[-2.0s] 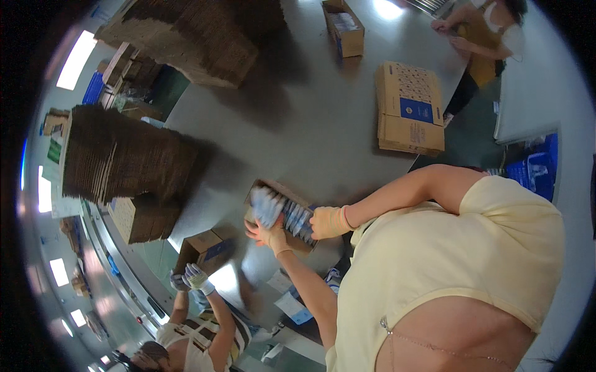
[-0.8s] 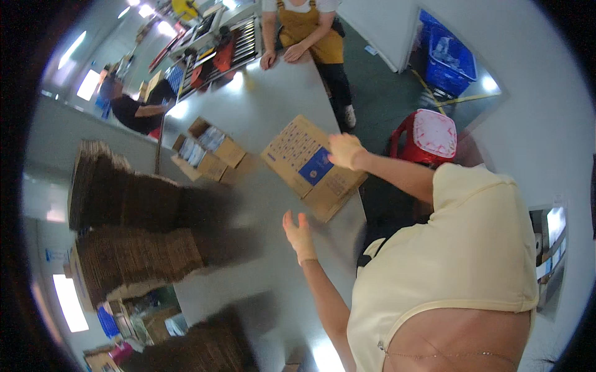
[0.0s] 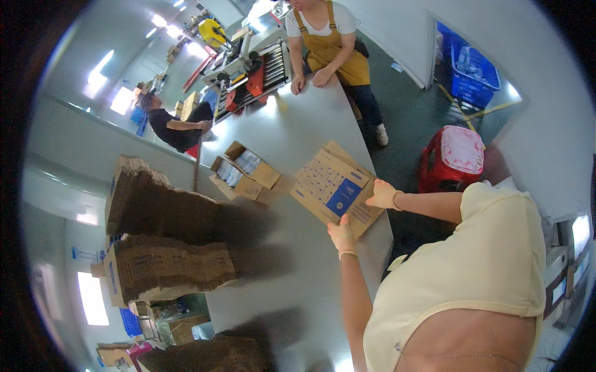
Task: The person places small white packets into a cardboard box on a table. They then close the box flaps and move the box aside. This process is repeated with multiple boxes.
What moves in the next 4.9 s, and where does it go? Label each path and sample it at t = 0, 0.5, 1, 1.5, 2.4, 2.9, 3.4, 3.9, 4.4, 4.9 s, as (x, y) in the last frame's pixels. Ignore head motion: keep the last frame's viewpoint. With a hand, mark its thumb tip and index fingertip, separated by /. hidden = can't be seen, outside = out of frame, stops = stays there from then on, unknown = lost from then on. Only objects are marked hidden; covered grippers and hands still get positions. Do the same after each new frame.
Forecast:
cardboard box with blue label: (337, 191) (314, 262) (345, 314) (326, 319) (348, 324) (339, 318) stops
left hand: (346, 213)/(334, 216) (316, 295)/(320, 282) (346, 336)/(346, 337) (349, 317)/(340, 320) (356, 331)/(360, 330) (356, 318)/(346, 327) (414, 328)/(403, 336) (412, 328)/(405, 334) (412, 328)/(404, 334) (420, 334)/(410, 342)
right hand: (368, 201)/(378, 183) (330, 273)/(327, 259) (367, 299)/(360, 304) (351, 294)/(329, 295) (377, 297)/(375, 296) (375, 297)/(372, 298) stops

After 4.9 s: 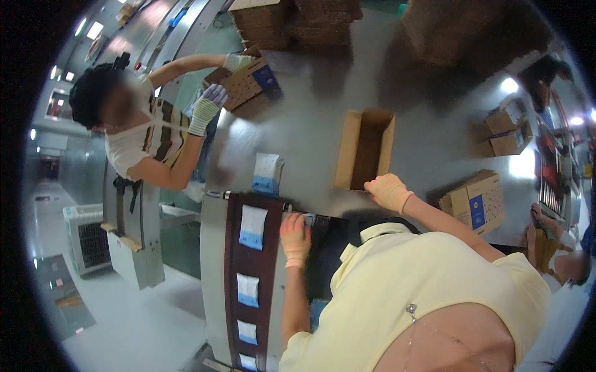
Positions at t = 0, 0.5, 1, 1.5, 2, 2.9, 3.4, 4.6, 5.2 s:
cardboard box with blue label: (367, 150) (364, 149) (362, 150) (357, 148) (360, 149) (358, 147) (357, 149) (340, 145) (340, 147)
bunch of white and blue packets: (248, 289) (252, 237) (322, 220) (303, 234) (300, 244) (243, 303) (243, 224) (332, 133) (356, 162)
left hand: (303, 230)/(300, 219) (251, 247)/(244, 243) (313, 231)/(307, 218) (296, 247)/(288, 238) (293, 251)/(285, 243) (242, 307)/(235, 301) (244, 225)/(238, 222) (323, 149)/(318, 129) (346, 156)/(344, 131)
right hand: (374, 195)/(373, 191) (372, 195)/(371, 192) (369, 196)/(367, 193) (368, 196)/(364, 190) (369, 193)/(368, 190) (367, 192)/(367, 187) (365, 193)/(365, 189) (352, 193)/(347, 186) (347, 193)/(346, 189)

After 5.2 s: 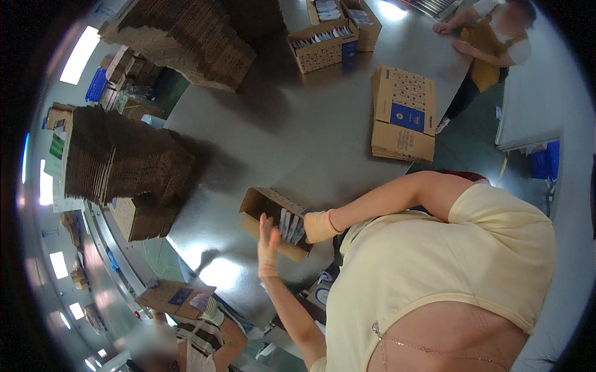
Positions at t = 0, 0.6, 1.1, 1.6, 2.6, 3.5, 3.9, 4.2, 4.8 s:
cardboard box with blue label: (277, 221) (275, 215) (283, 211) (280, 216) (273, 216) (274, 206) (281, 211) (281, 211) (290, 207)
bunch of white and blue packets: (292, 227) (303, 214) (305, 222) (303, 227) (298, 226) (302, 215) (310, 222) stops
bunch of white and blue packets: hidden hidden (340, 334) (274, 284) (277, 214) (274, 202) (277, 204) (277, 204) (288, 204)
bunch of white and blue packets: hidden hidden hidden hidden hidden hidden (346, 342) (305, 328) (277, 273)
left hand: (283, 230)/(263, 214) (292, 221)/(288, 214) (341, 336)/(333, 341) (277, 283)/(271, 284) (283, 219)/(264, 216) (293, 218)/(278, 212) (323, 335)/(310, 339) (309, 324)/(301, 328) (280, 270)/(272, 267)
right hand: (318, 238)/(315, 235) (320, 229)/(317, 229) (324, 223)/(320, 224) (324, 228)/(320, 228) (317, 233)/(314, 230) (324, 224)/(320, 223) (321, 215)/(306, 213) (301, 194)/(288, 191) (286, 189)/(266, 187)

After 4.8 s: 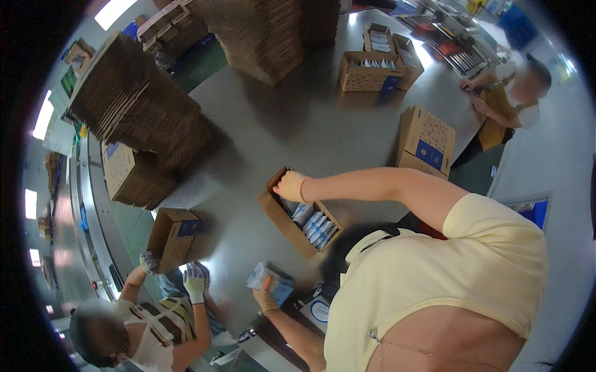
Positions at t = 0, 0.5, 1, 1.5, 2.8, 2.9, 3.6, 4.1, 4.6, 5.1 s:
cardboard box with blue label: (300, 214) (299, 221) (300, 227) (300, 220) (320, 240) (318, 243) (311, 224) (337, 153) (408, 93) (408, 93)
cardboard box with blue label: (426, 145) (426, 145) (426, 145) (426, 145) (426, 145) (426, 145) (426, 145) (426, 145) (426, 145) (430, 161)
bunch of white and blue packets: (320, 230) (320, 230) (320, 230) hidden hidden hidden (326, 250) hidden hidden hidden
bunch of white and blue packets: (299, 211) (302, 216) hidden hidden hidden hidden (315, 228) hidden hidden hidden
bunch of white and blue packets: (267, 281) (264, 259) (270, 232) (265, 238) (307, 196) (305, 200) (309, 204) hidden hidden hidden
left hand: (269, 278)/(260, 274) (269, 266)/(255, 255) (295, 225)/(278, 213) (297, 215)/(280, 201) (313, 208)/(289, 196) (313, 208)/(289, 198) (310, 228)/(288, 209) (284, 236)/(277, 226) (370, 178)/(366, 166) (409, 164)/(392, 155)
right hand: (302, 195)/(282, 189) (295, 210)/(287, 209) (296, 234)/(297, 226) (294, 224)/(296, 217) (305, 258)/(303, 251) (304, 259)/(303, 252) (339, 244)/(334, 241) (335, 180)/(342, 177) (445, 146)/(452, 141) (428, 189)/(437, 195)

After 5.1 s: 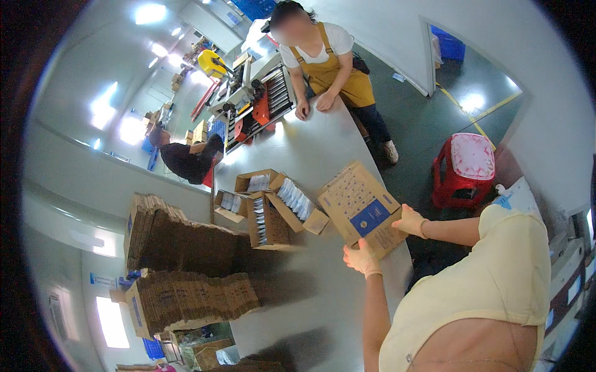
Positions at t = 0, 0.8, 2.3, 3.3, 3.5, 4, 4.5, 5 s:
cardboard box with blue label: (366, 212) (366, 338) (368, 347) (362, 338) (361, 336) (358, 333) stops
left hand: (362, 239)/(349, 248) (367, 356)/(361, 358) (375, 355)/(378, 353) (440, 342)/(430, 346) (441, 339)/(429, 345) (439, 339)/(428, 344) stops
right hand: (392, 226)/(402, 207) (390, 319)/(382, 320) (401, 327)/(399, 325) (393, 317)/(391, 319) (393, 317)/(391, 318) (392, 317)/(388, 317) stops

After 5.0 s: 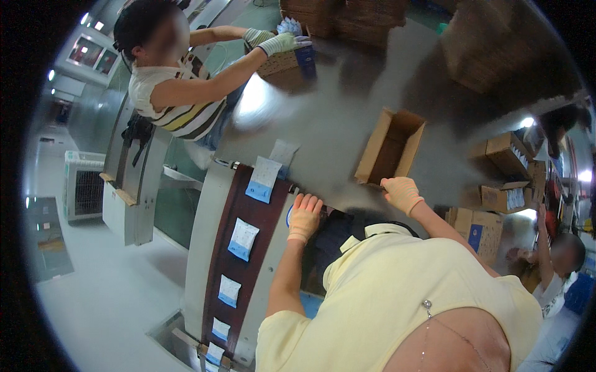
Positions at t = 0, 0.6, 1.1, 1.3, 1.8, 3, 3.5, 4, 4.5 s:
cardboard box with blue label: (392, 149) (390, 149) (392, 149) (391, 149) (391, 150) (386, 144) stops
bunch of white and blue packets: hidden hidden (233, 292) (233, 292) (238, 195) (501, 150) (472, 177) (431, 174) hidden
left hand: (317, 211)/(321, 202) (316, 211)/(319, 202) (268, 230)/(265, 218) (220, 257)/(215, 251) (226, 206)/(223, 207) (372, 141)/(376, 111) (378, 172)/(387, 141) (389, 153)/(386, 144) (393, 160)/(383, 164)
right hand: (386, 194)/(389, 188) (384, 194)/(386, 189) (387, 192)/(389, 189) (385, 193)/(387, 189) (384, 195)/(385, 192) (375, 191)/(377, 190) (376, 193)/(375, 191) (373, 192)/(372, 187) (382, 194)/(380, 191)

